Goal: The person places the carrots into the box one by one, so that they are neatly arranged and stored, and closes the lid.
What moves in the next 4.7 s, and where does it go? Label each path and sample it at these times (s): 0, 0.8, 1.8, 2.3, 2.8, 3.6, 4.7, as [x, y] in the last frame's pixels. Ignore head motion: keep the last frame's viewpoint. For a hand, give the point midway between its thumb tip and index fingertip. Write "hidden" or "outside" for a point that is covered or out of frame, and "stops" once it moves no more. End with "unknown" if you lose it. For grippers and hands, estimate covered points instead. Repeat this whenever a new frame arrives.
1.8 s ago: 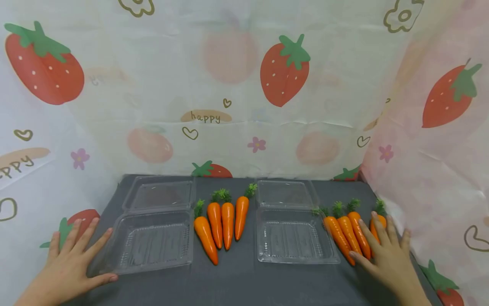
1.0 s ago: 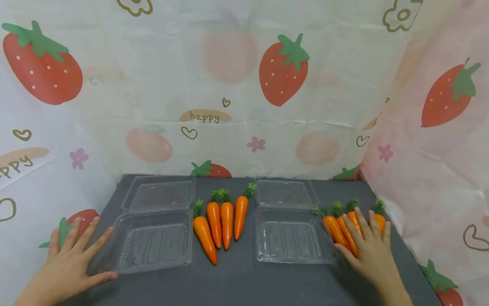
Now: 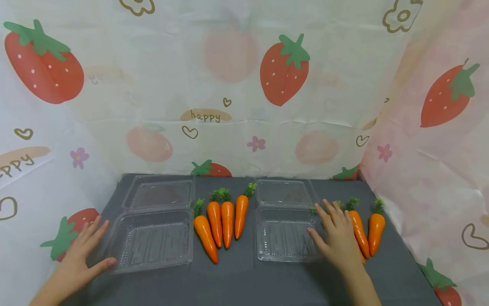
left hand: [120, 234] [119, 231] [125, 235] [129, 240] stops
right hand: [304, 213] [285, 205] [242, 204] [224, 213] [210, 222] [206, 229] [202, 233]

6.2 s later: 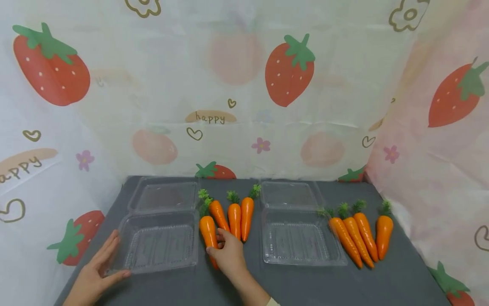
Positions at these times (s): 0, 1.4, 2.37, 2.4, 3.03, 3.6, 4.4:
orange toy carrot: [209, 235] [196, 222] [171, 228] [170, 228] [161, 238] [157, 248] [154, 258]
right hand: [212, 232] [202, 222] [182, 225] [182, 225] [173, 232] [170, 240] [166, 247]

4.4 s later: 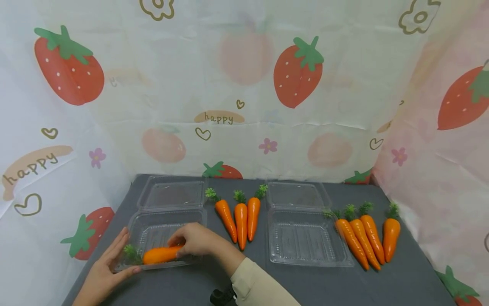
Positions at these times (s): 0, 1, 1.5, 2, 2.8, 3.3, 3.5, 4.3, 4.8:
right hand: [174, 244] [174, 241] [181, 236] [193, 227] [206, 211] [215, 199] stops

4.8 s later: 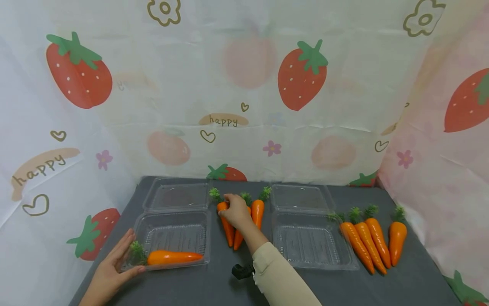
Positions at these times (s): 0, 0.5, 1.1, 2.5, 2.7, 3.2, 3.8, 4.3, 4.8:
orange toy carrot: [226, 221] [224, 222] [230, 218] [220, 210] [215, 208] [201, 208] [184, 215] [178, 222] [178, 229]
right hand: [220, 200] [220, 202] [225, 198] [212, 192] [208, 192] [194, 193] [178, 202] [171, 212] [170, 219]

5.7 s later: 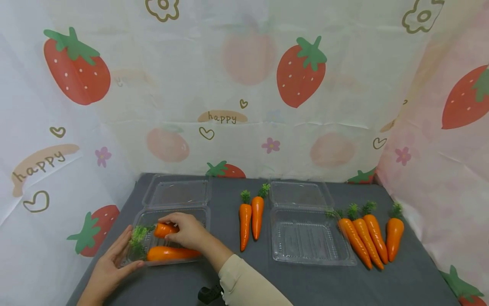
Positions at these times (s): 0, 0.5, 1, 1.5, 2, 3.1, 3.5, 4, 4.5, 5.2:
right hand: [165, 224] [164, 228] [164, 230] [165, 231] [166, 229] [186, 219] [207, 212] [224, 213] [236, 213] [238, 218]

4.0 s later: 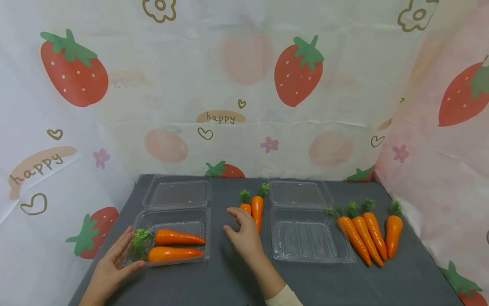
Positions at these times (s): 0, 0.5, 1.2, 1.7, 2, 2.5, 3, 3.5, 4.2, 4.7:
orange toy carrot: [245, 215] [245, 215] [241, 222] [230, 223] [231, 222] [230, 222] [229, 220] [230, 217] [222, 210] [209, 209]
right hand: [224, 213] [236, 213] [238, 218] [233, 221] [231, 221] [230, 218] [231, 217] [231, 215] [225, 208] [213, 207]

